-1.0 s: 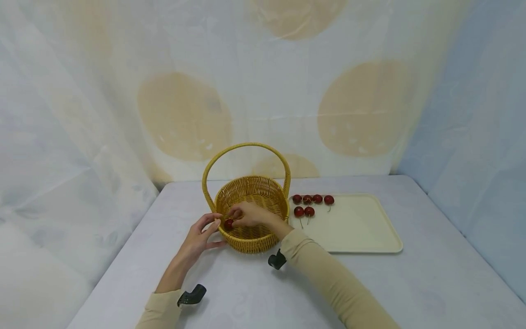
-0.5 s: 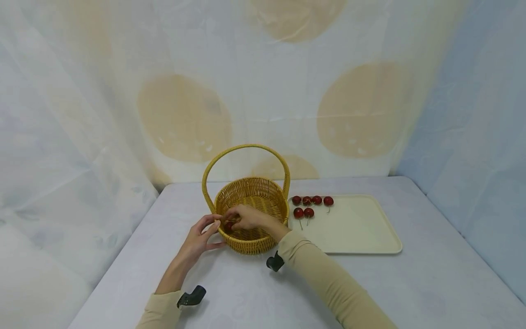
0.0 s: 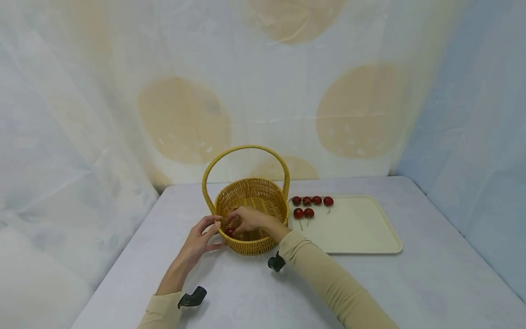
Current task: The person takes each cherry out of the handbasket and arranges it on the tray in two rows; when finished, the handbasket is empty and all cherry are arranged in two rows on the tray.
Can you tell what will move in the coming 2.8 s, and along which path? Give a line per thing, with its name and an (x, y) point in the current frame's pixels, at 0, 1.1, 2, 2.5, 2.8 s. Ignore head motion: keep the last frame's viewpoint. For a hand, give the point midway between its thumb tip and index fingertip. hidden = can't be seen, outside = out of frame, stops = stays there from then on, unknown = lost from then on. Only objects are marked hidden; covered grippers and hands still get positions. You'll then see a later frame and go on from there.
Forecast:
right hand: (230, 230) (230, 232) (237, 231) (241, 223) (251, 214)

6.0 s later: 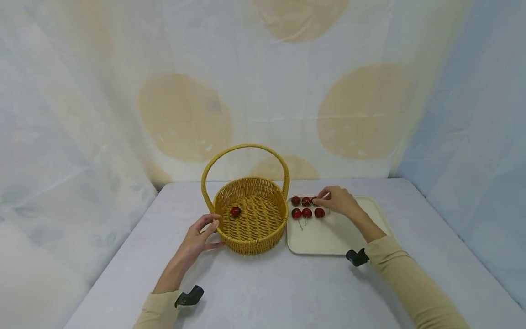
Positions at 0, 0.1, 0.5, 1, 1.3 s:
right hand: (317, 201) (314, 200) (296, 199) (275, 203) (265, 205)

